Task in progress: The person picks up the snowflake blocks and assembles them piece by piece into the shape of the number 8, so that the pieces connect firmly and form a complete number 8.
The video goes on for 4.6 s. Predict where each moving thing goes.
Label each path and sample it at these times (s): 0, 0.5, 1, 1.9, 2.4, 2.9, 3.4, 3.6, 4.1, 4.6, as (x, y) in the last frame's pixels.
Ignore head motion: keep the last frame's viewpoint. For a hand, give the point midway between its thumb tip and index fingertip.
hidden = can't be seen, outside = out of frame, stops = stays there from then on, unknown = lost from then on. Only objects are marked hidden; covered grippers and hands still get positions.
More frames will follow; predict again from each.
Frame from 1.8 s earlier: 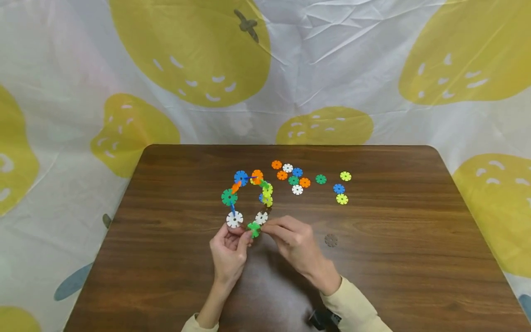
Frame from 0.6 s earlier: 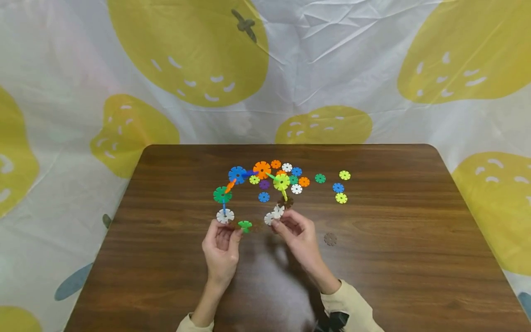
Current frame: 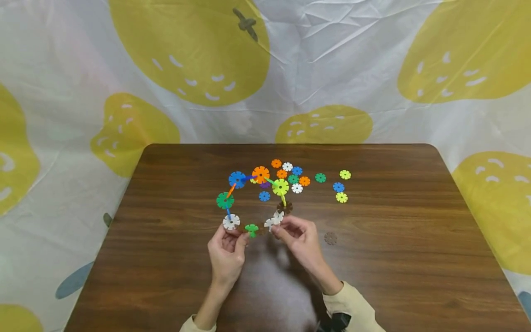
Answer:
multicolored snowflake block ring assembly: (254, 202) (254, 201) (248, 214) (238, 237) (237, 239) (239, 238) (241, 238) (241, 239) (241, 238) (233, 237)
white snowflake block: (297, 188) (297, 188) (297, 188) (297, 188) (294, 201) (286, 213) (273, 220) (270, 223) (266, 228) (264, 223)
left hand: (249, 229) (250, 230) (256, 220) (262, 231) (261, 232) (265, 231) (266, 231) (265, 232) (264, 233) (258, 230)
right hand: (275, 226) (279, 223) (274, 225) (294, 191) (298, 202) (291, 209) (277, 214) (275, 215) (271, 219) (268, 202)

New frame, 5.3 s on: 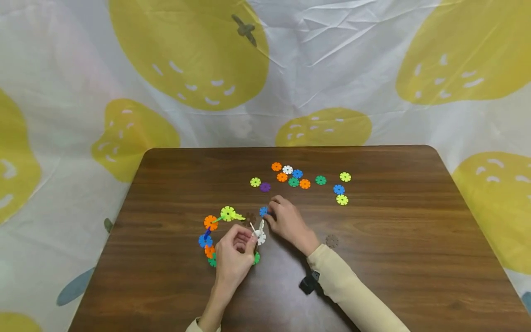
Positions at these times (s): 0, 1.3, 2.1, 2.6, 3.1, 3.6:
multicolored snowflake block ring assembly: (232, 241) (228, 240) (229, 241) (249, 246) (258, 257) (260, 261)
blue snowflake block: (264, 211) (264, 216) (258, 219) (259, 214) (253, 226) (255, 230)
left hand: (259, 233) (255, 235) (255, 234) (263, 240) (254, 218) (257, 223)

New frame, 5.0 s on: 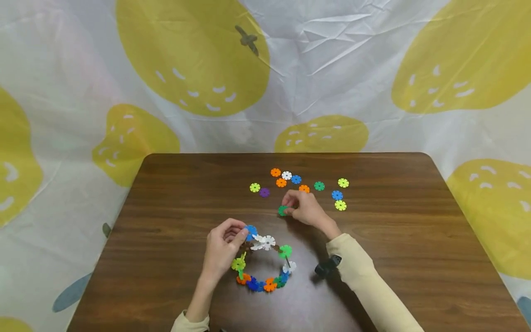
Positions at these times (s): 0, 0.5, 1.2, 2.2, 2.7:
multicolored snowflake block ring assembly: (263, 262) (265, 264) (263, 268) (258, 276) (260, 271)
white snowflake block: (259, 238) (261, 240) (259, 243) stops
green snowflake block: (283, 211) (262, 221) (257, 225) (251, 230) (250, 226)
right hand: (286, 207) (270, 215) (265, 218) (257, 220) (259, 206)

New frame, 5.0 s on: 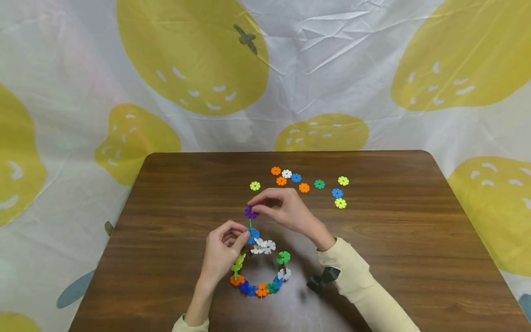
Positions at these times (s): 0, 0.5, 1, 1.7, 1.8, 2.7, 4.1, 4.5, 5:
blue snowflake block: (253, 236) (253, 238) (252, 238) (254, 238) (252, 238) (242, 241) (245, 242) stops
green snowflake block: (251, 225) (251, 226) (249, 227) (251, 229) (250, 229) (239, 232) (243, 233) stops
purple snowflake block: (251, 212) (249, 214) (249, 214) (249, 219) (248, 219) (236, 222) (240, 223) stops
yellow-green snowflake block: (255, 186) (255, 186) (255, 186) (255, 186) (255, 186) (255, 186) (260, 213) (255, 211) (247, 214)
left hand: (254, 229) (254, 230) (253, 231) (253, 230) (251, 225) (237, 217) (242, 218) stops
right hand: (256, 205) (253, 206) (252, 207) (253, 211) (253, 211) (264, 194) (264, 210) (260, 207) (255, 208)

